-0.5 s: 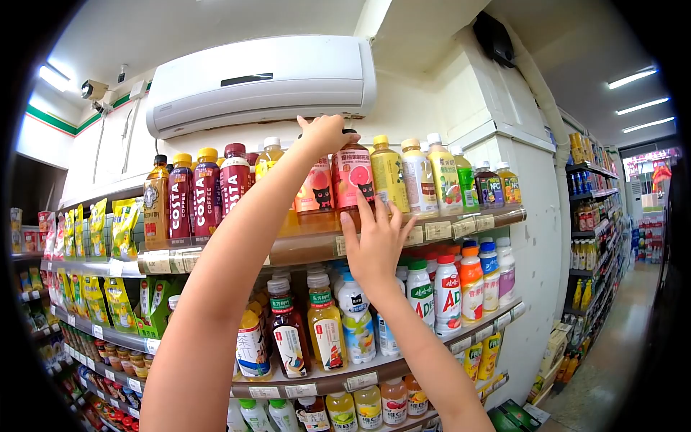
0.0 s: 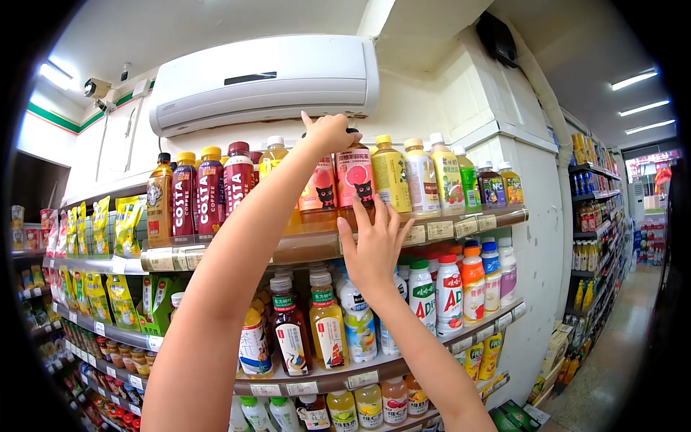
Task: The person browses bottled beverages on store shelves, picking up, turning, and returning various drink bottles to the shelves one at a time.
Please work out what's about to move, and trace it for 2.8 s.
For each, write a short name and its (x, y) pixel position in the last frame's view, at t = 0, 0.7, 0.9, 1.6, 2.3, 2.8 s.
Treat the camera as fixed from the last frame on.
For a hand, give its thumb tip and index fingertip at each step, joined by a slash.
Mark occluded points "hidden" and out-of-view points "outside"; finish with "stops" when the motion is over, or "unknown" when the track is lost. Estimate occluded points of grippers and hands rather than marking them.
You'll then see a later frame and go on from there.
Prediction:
pink-label tea bottle with black cap: (354, 175) (364, 184) (379, 187) (401, 284) (372, 421) outside
left hand: (360, 140)/(341, 137) (383, 139)/(367, 113) (391, 161)/(377, 137) (404, 315)/(367, 301) outside/(387, 395) outside/(363, 410)
right hand: (343, 221)/(359, 199) (352, 207)/(391, 176) (358, 201)/(403, 175) (380, 302)/(431, 255) outside/(368, 402) outside/(372, 414)

